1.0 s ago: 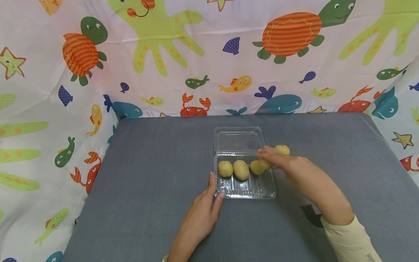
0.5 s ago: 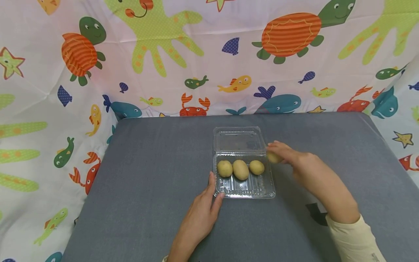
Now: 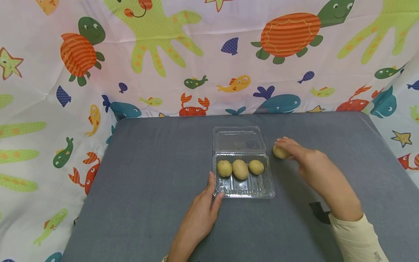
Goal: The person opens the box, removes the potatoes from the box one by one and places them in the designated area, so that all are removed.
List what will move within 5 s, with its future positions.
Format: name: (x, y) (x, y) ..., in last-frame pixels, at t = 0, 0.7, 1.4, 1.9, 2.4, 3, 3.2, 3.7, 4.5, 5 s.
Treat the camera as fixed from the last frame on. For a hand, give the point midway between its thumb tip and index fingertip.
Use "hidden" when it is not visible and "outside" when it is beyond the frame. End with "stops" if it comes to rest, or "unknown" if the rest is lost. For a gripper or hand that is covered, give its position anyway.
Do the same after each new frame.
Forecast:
yellow potato: (283, 152) (292, 148) (297, 148) (300, 149) (301, 151) (301, 151) (301, 151) (301, 151) (301, 153) (305, 156)
right hand: (289, 151) (296, 148) (298, 148) (301, 150) stops

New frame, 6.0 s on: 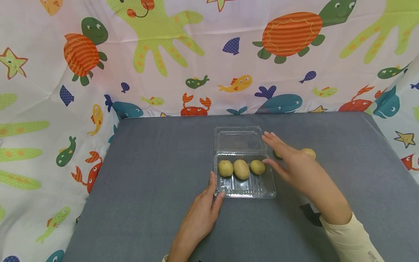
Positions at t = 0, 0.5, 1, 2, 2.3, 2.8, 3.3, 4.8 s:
right hand: (265, 151) (249, 158) (236, 165) (227, 173) stops

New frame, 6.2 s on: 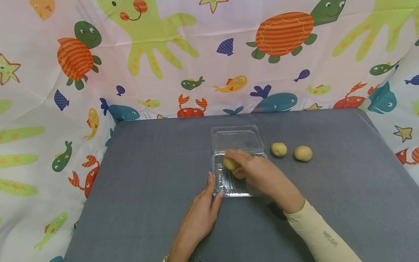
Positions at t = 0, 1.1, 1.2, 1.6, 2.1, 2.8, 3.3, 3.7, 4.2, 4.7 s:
yellow potato: (231, 162) (255, 152) (258, 151) (269, 149) (282, 147) (297, 143) (306, 141) (313, 141) (317, 143) (322, 145)
right hand: (231, 164) (256, 153) (258, 152) (270, 149) (282, 146) (297, 144) (305, 142) (312, 142) (317, 144) (320, 146)

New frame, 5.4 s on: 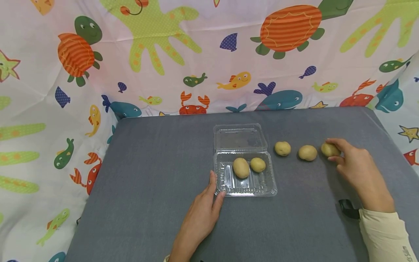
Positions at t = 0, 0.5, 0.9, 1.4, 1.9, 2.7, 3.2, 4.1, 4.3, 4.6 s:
right hand: (328, 150) (326, 151) (326, 152) (322, 144) (282, 150) (249, 166) (244, 168) (238, 169) stops

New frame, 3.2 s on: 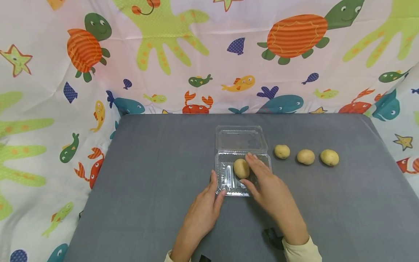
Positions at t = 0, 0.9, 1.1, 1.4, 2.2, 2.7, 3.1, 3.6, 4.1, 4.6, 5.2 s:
oblong yellow potato: (242, 169) (242, 169) (241, 167) (240, 167) (237, 172) (236, 171) (238, 169) (244, 163) (254, 159) (265, 156) (279, 157)
right hand: (245, 168) (240, 169) (240, 168) (239, 169) (235, 172) (234, 171) (236, 169) (243, 164) (252, 160) (263, 158) (277, 158)

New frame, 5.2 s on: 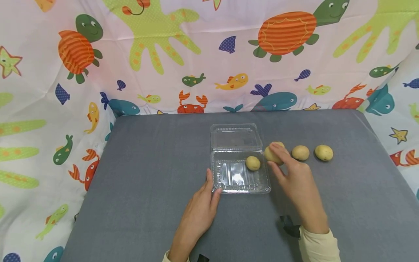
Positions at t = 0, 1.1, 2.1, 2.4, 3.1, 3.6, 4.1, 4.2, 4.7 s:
oblong yellow potato: (273, 154) (284, 160) (285, 165) stops
right hand: (271, 155) (282, 160) (283, 166) (283, 166) (283, 163) (277, 160) (264, 160) (261, 161) (249, 164)

